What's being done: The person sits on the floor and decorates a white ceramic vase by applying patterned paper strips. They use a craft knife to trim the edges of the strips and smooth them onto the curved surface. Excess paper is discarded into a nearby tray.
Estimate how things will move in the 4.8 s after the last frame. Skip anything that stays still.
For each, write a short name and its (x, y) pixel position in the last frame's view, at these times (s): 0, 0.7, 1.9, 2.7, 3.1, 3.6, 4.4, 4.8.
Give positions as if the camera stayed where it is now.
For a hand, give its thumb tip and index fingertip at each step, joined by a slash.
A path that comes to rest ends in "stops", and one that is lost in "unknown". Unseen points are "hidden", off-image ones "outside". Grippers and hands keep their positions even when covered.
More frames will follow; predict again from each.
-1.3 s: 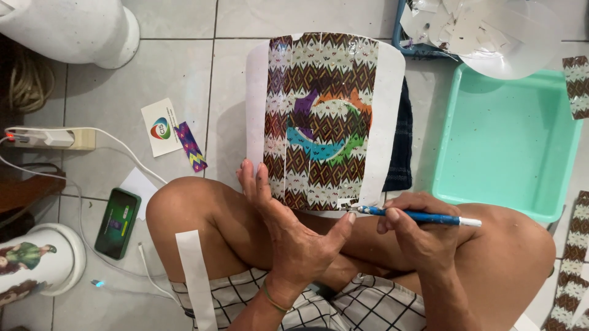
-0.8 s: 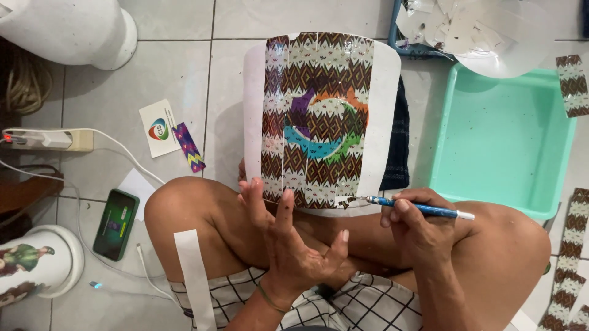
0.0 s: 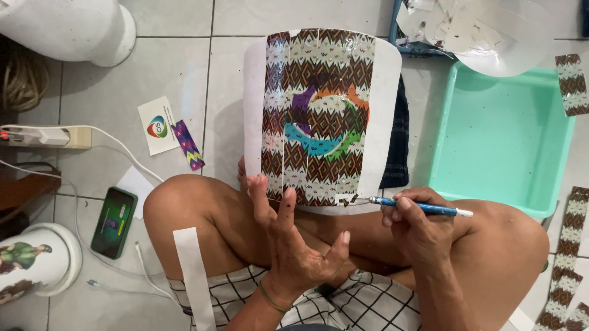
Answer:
blue craft knife: (419, 206) (417, 205) (414, 205) (422, 204) (428, 203) (429, 199) stops
left hand: (345, 233)/(290, 192) (347, 234)/(300, 191) (347, 233)/(303, 187) (345, 229)/(361, 207) (350, 236)/(362, 214) (354, 246)/(336, 240) (366, 211)/(314, 211) (358, 221)/(382, 234)
right hand: (402, 200)/(398, 200) (403, 198)/(398, 196) (400, 199)/(394, 199) (413, 197)/(409, 198) (418, 194)/(414, 195) (426, 196)/(417, 190) (422, 190)/(418, 192) (423, 195)/(419, 186)

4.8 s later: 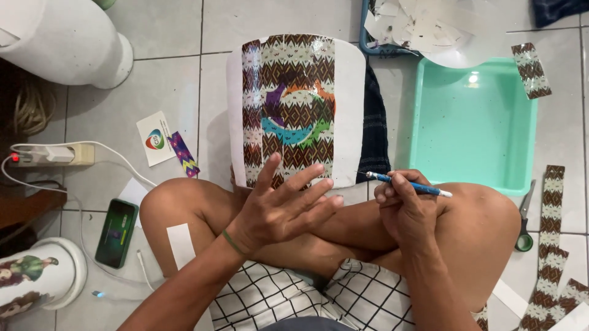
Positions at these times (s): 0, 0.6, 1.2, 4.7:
blue craft knife: (408, 184) (413, 184) (533, 243) outside
left hand: (330, 200)/(346, 205) (328, 211)/(343, 215) (325, 183)/(352, 186) (475, 96)/(468, 96)
right hand: (399, 181)/(394, 173) (404, 177)/(399, 172) (528, 217)/(523, 215) outside

